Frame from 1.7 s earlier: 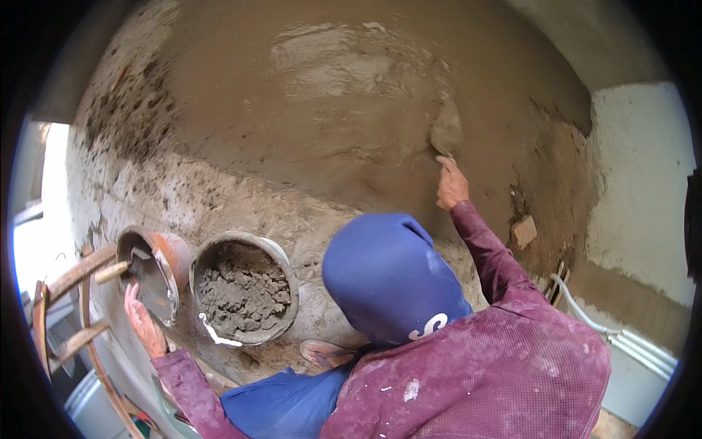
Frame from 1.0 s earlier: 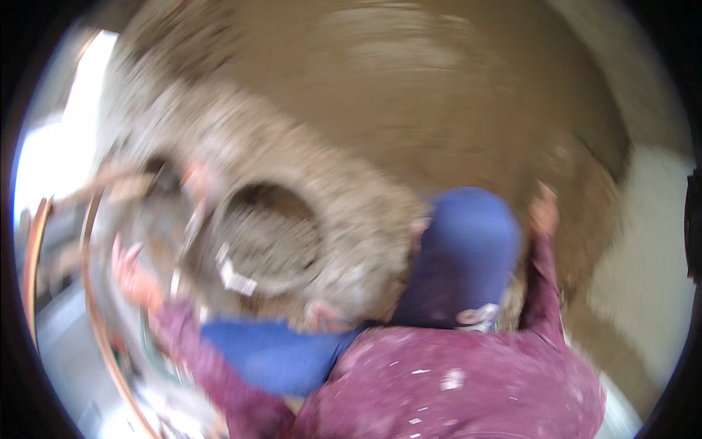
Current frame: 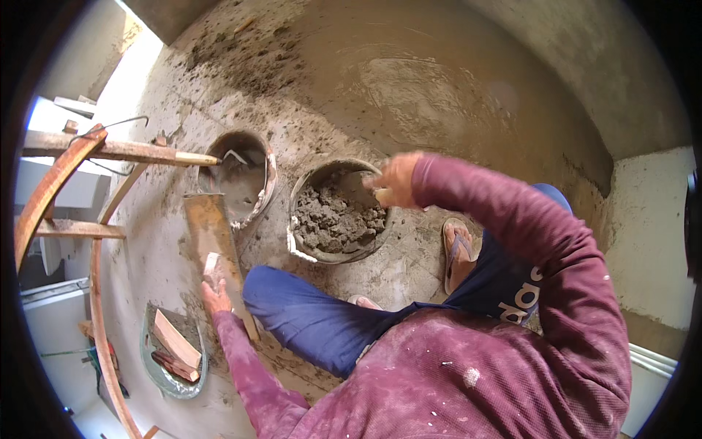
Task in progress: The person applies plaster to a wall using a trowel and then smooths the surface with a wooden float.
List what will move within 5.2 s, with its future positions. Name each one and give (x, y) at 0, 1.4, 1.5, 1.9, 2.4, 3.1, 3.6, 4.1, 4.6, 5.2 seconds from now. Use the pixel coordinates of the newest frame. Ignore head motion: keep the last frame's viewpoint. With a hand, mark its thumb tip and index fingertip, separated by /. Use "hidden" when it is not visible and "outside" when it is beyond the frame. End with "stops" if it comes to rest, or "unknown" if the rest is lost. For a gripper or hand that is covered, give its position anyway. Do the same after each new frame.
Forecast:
pointed steel trowel with wooden handle: (362, 189) (381, 196) stops
long wooden float: (217, 261) (382, 122) (376, 125) (400, 117) (486, 133) (378, 77) (463, 84) (520, 150) (396, 63) (451, 63)
left hand: (218, 281)/(198, 282) (390, 144)/(385, 153) (334, 180)/(332, 185) (248, 241)/(248, 244) (229, 247)/(234, 246) unknown
right hand: (386, 188)/(373, 177) (382, 125)/(381, 103) (370, 129)/(369, 107) (396, 113)/(396, 98) (492, 130)/(495, 120) (374, 71)/(375, 58) (463, 75)/(469, 67) (524, 141)/(532, 139) (396, 61)/(397, 48) (451, 57)/(456, 53)

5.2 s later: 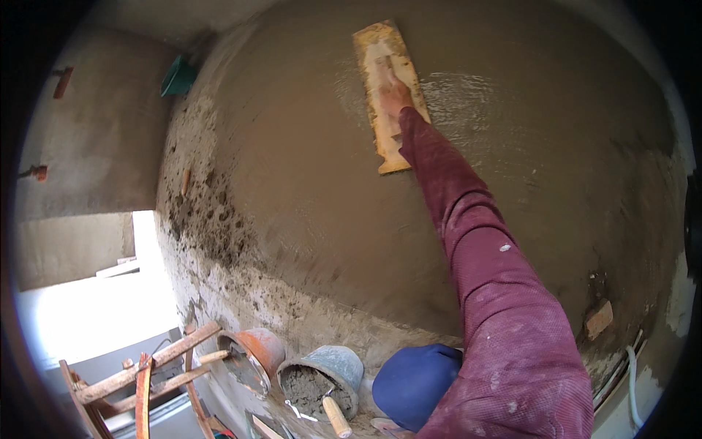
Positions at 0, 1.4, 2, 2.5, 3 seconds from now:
long wooden float: (389, 95) (430, 230) (615, 211) (565, 257) (305, 240)
right hand: (383, 89)/(389, 72) (403, 210)/(398, 180) (603, 184)/(608, 174) (561, 213)/(565, 195) (305, 247)/(292, 225)

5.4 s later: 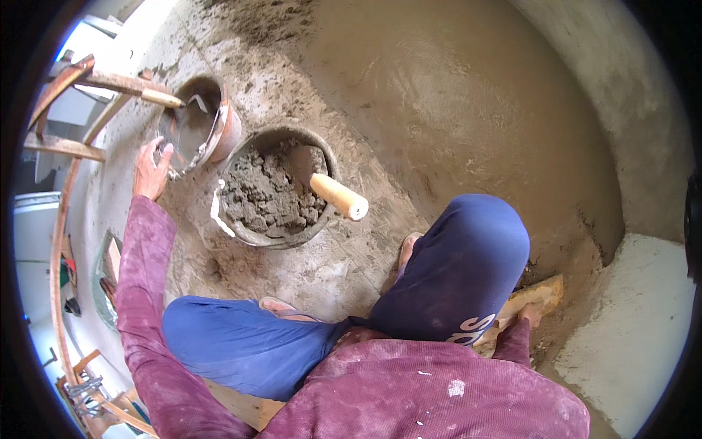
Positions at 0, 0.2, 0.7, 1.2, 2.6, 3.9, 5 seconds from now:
pointed steel trowel with wooden handle: (319, 181) (319, 181) (320, 156) (309, 126) (309, 205) (543, 233) (390, 140)
long wooden float: (524, 308) (552, 317) stops
grey bucket of mortar: (278, 185) (278, 185) (278, 185) (278, 185) (301, 171) (298, 172) (330, 176)
left hand: (189, 131)/(181, 122) (180, 134)/(166, 122) (195, 144)/(175, 126) (197, 134)/(171, 124) (249, 172)/(255, 176) (225, 180)/(239, 178) (261, 185)/(278, 177)
right hand: (546, 306)/(554, 314) (555, 204)/(560, 193) (369, 172)/(357, 152) (382, 121)/(358, 109) (301, 236)/(309, 231) (534, 261)/(541, 242) (441, 171)/(432, 154)

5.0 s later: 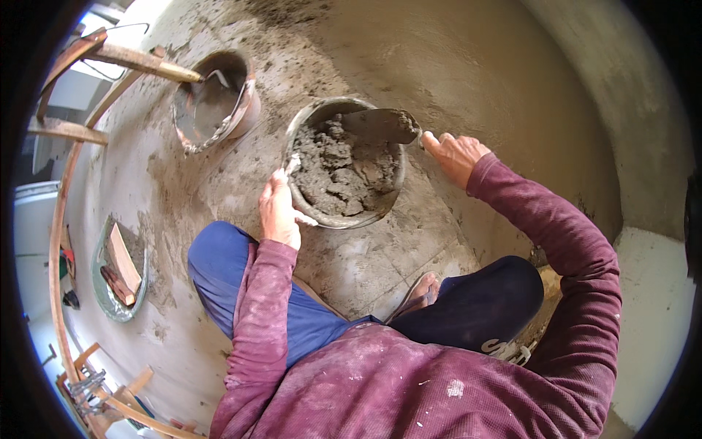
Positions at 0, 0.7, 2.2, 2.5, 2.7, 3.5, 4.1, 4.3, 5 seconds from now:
pointed steel trowel with wooden handle: (399, 128) (376, 181) (524, 210) (524, 205) (500, 204) (497, 244) (490, 202) (517, 205) (505, 205)
grey bucket of mortar: (344, 162) (337, 165) (313, 172) stops
left hand: (277, 172)/(290, 165) (269, 175)/(281, 170) (192, 134)/(202, 143) (199, 135)/(214, 144) (202, 138)/(216, 146) (202, 147)/(222, 149) (203, 155)/(221, 158) (216, 148)/(232, 151) (237, 144)/(249, 148)
right hand: (445, 156)/(436, 141) (393, 201)/(383, 184) (521, 233)/(524, 234) (509, 222)/(514, 219) (502, 224)/(504, 227) (501, 263)/(504, 264) (491, 223)/(492, 224) (516, 230)/(517, 231) (507, 233)/(510, 235)

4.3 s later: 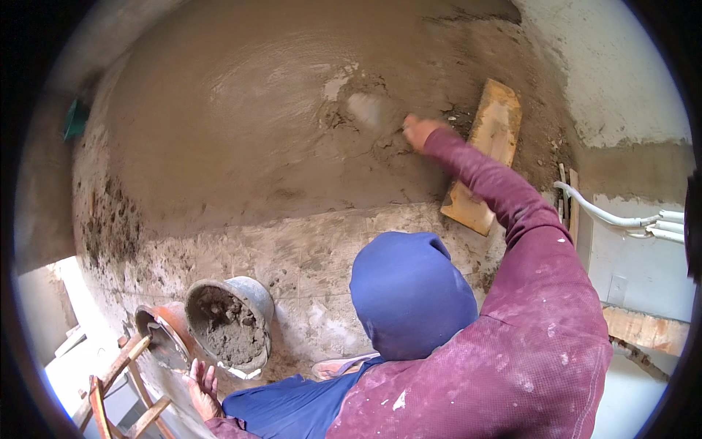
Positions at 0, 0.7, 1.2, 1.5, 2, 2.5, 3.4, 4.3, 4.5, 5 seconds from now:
pointed steel trowel with wooden handle: (380, 115) (369, 131) (386, 182) (398, 160) (409, 97) (329, 159) (252, 227) (268, 296) (268, 296) (262, 292)
grey bucket of mortar: (229, 324) (229, 324) (229, 324) (229, 324) (229, 324) (229, 324) (231, 319) (234, 310) stops
left hand: (182, 379)/(193, 364) (184, 368)/(195, 353) (182, 368)/(193, 352) (182, 363)/(194, 348) (188, 372)/(198, 359) (191, 371)/(202, 359) (213, 349)/(223, 350) (220, 346)/(209, 328) (219, 346)/(208, 326) (214, 348)/(203, 327)
right hand: (406, 131)/(412, 127) (402, 147)/(409, 140) (405, 200)/(413, 195) (406, 188)/(416, 187) (416, 125)/(418, 118) (356, 165)/(365, 158) (305, 227)/(291, 209) (287, 306)/(285, 293) (282, 303)/(276, 291) (278, 297)/(273, 291)

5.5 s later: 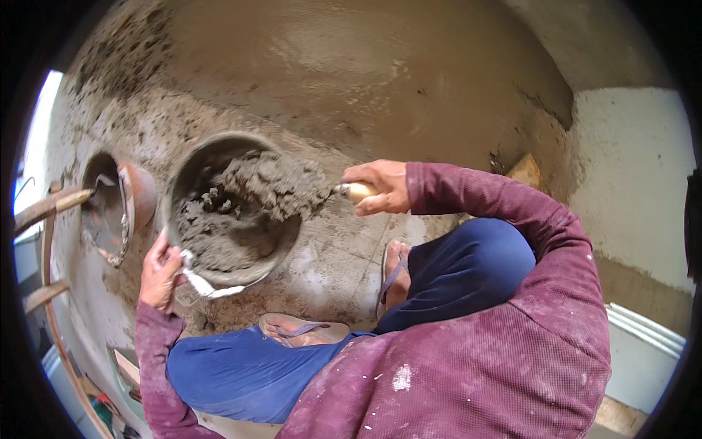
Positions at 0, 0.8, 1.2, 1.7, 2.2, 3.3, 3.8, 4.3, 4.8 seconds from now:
pointed steel trowel with wooden handle: (307, 189) (429, 106) (404, 156) (379, 136) (429, 128) (444, 148) (404, 106) (425, 154) (370, 123)
grey bucket of mortar: (234, 211) (216, 220) stops
left hand: (178, 249)/(174, 230) (135, 257)/(137, 227) (219, 270)/(204, 240) (249, 281)/(242, 245) (241, 292)/(235, 260) (253, 292)/(251, 258) (238, 290)/(233, 257) (234, 283)/(232, 254) (240, 278)/(241, 248)
right hand: (360, 212)/(350, 190) (438, 144)/(442, 139) (423, 174)/(427, 176) (400, 155)/(402, 153) (436, 150)/(441, 151) (451, 171)/(455, 175) (422, 127)/(425, 130) (439, 181)/(441, 183) (375, 152)/(376, 151)

